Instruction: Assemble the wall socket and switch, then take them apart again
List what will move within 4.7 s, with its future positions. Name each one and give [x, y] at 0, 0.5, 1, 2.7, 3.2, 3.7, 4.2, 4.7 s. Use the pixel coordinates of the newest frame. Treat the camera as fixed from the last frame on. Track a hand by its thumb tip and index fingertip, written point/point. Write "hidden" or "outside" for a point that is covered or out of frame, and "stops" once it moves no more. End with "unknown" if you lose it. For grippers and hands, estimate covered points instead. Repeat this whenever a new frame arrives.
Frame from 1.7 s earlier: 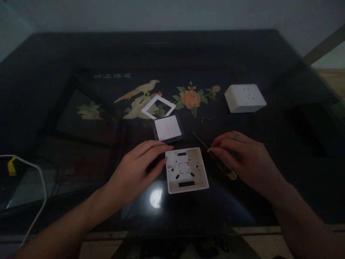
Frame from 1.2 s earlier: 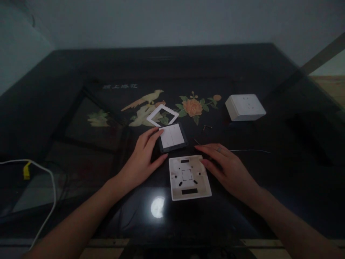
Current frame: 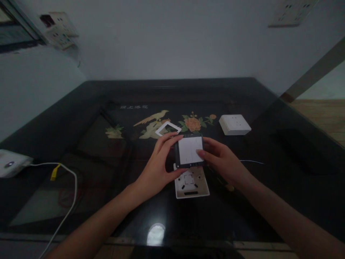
dark switch module: [190, 152] [180, 155] [172, 144] [173, 149] [175, 151] [175, 152] [173, 145] [177, 153]
white switch rocker: [196, 150] [185, 157] [175, 144] [178, 149] [178, 150] [177, 150] [175, 144] [181, 150]
white switch rocker: [185, 151] [173, 154] [165, 146] [167, 150] [167, 150] [168, 149] [165, 146] [170, 153]
yellow and black screwdriver: [226, 183] [226, 183] [217, 172] [234, 169] [233, 157] [235, 159] [213, 151] [205, 161]
left hand: [186, 170]/[182, 137] [180, 156]/[168, 134] [170, 145]/[159, 138] [176, 157]/[175, 145] [178, 157]/[174, 147] [179, 156]/[174, 147] [175, 150]/[169, 138] [181, 161]/[178, 145]
right hand: [196, 151]/[190, 140] [206, 164]/[197, 156] [220, 180]/[209, 159] [238, 175]/[232, 168] [242, 157]/[234, 157] [241, 159]/[231, 156] [212, 155]/[208, 150] [207, 163]/[199, 157]

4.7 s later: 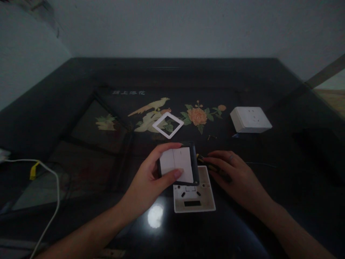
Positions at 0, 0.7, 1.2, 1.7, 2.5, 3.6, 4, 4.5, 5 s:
dark switch module: [178, 164] [195, 186] [186, 167] [174, 151] [181, 144] [192, 155] [192, 155] [192, 149] [193, 149]
white switch rocker: [184, 164] [211, 186] [223, 152] [228, 149] stops
white switch rocker: [168, 165] [183, 179] [174, 166] [166, 152] [174, 143] [187, 153] [187, 153] [186, 146] [186, 146]
yellow and black screwdriver: [211, 165] [202, 158] [202, 158] [212, 163] [275, 155] [156, 128] [141, 132] [138, 137] [141, 138]
left hand: [183, 170]/[180, 148] [193, 185]/[193, 159] [183, 168]/[179, 146] [172, 152]/[163, 131] [177, 144]/[178, 132] [164, 135]/[156, 119] [139, 129]/[137, 125] [137, 135]/[134, 128] [139, 135]/[136, 131]
right hand: [213, 168]/[204, 160] [208, 205]/[209, 185] [219, 156]/[221, 145] [211, 167]/[210, 156] [243, 153]/[247, 142] [162, 135]/[157, 122] [170, 138]/[169, 115] [187, 157]/[181, 134] [187, 155]/[183, 134]

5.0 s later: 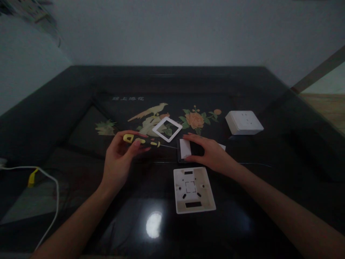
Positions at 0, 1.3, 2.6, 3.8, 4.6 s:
white switch rocker: [222, 147] [222, 147] [222, 147] [222, 147] [232, 158]
white switch rocker: [185, 148] [184, 149] [186, 147] [218, 153] [221, 154]
yellow and black screwdriver: [143, 141] [143, 146] [144, 150] [154, 151] [158, 150]
left hand: [141, 139]/[138, 135] [145, 143]/[147, 143] [147, 150]/[150, 147] [158, 153]/[156, 151] [161, 152]/[164, 143]
right hand: [186, 157]/[182, 138] [186, 158]/[181, 137] [185, 156]/[182, 137] [226, 163]/[225, 147] [215, 157]/[210, 143]

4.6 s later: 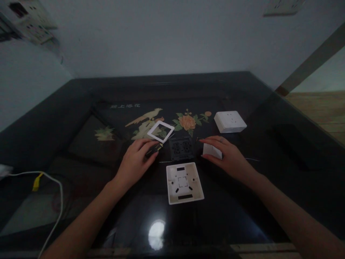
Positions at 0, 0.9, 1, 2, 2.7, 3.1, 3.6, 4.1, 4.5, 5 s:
dark switch module: [181, 149] [183, 144] [184, 150] [184, 182] [184, 182] [184, 182] [183, 182] [184, 182] [184, 183] [184, 175]
left hand: [156, 152]/[158, 144] [173, 157]/[174, 134] [173, 166]/[174, 139] [173, 203]/[175, 166] [173, 205]/[175, 169] [173, 202]/[175, 169] [172, 203]/[175, 170] [171, 202]/[175, 170] [178, 208]/[178, 167] [179, 194]/[178, 158]
right hand: [204, 153]/[199, 141] [193, 154]/[185, 133] [196, 163]/[187, 139] [201, 196]/[189, 173] [200, 197]/[189, 171] [201, 201]/[191, 163] [203, 197]/[193, 161] [201, 194]/[194, 160] [205, 140]/[204, 137] [201, 135]/[202, 130]

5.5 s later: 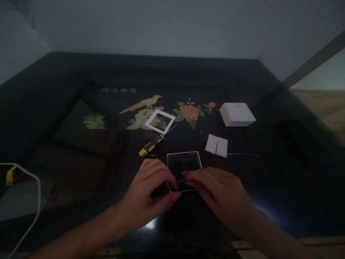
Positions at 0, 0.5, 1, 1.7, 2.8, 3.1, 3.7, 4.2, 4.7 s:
small metal screw: [182, 181] [183, 185] [198, 180] [198, 164] stops
left hand: [177, 190]/[175, 189] [178, 182]/[178, 192] [184, 196]/[186, 182] [184, 190]/[185, 158] stops
right hand: [191, 181]/[184, 185] [186, 191]/[185, 182] [201, 177]/[198, 177] [204, 168]/[199, 168] [202, 169]/[196, 169] [201, 168]/[196, 167] [201, 167]/[196, 167] [200, 167]/[198, 167] [202, 171]/[196, 170]

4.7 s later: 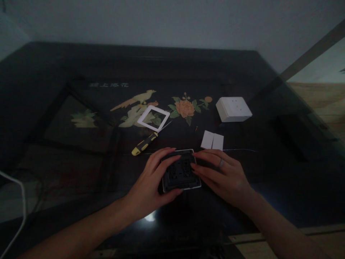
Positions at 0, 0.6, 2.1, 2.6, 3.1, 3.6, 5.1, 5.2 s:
yellow and black screwdriver: [147, 142] [147, 142] [250, 144] [248, 145] [250, 160] [219, 160] [225, 156] [220, 161]
left hand: [179, 187]/[181, 158] [179, 187]/[181, 158] [178, 186]/[180, 158] [178, 186]/[180, 159] [178, 186]/[181, 158] [179, 187]/[180, 158] [179, 186]/[177, 152] [178, 186]/[175, 150]
right hand: [197, 169]/[191, 168] [201, 168]/[193, 165] [242, 150]/[277, 127] [235, 152]/[270, 130] [230, 171]/[262, 151] [204, 172]/[192, 152] [230, 164]/[200, 136] [219, 168]/[204, 156]

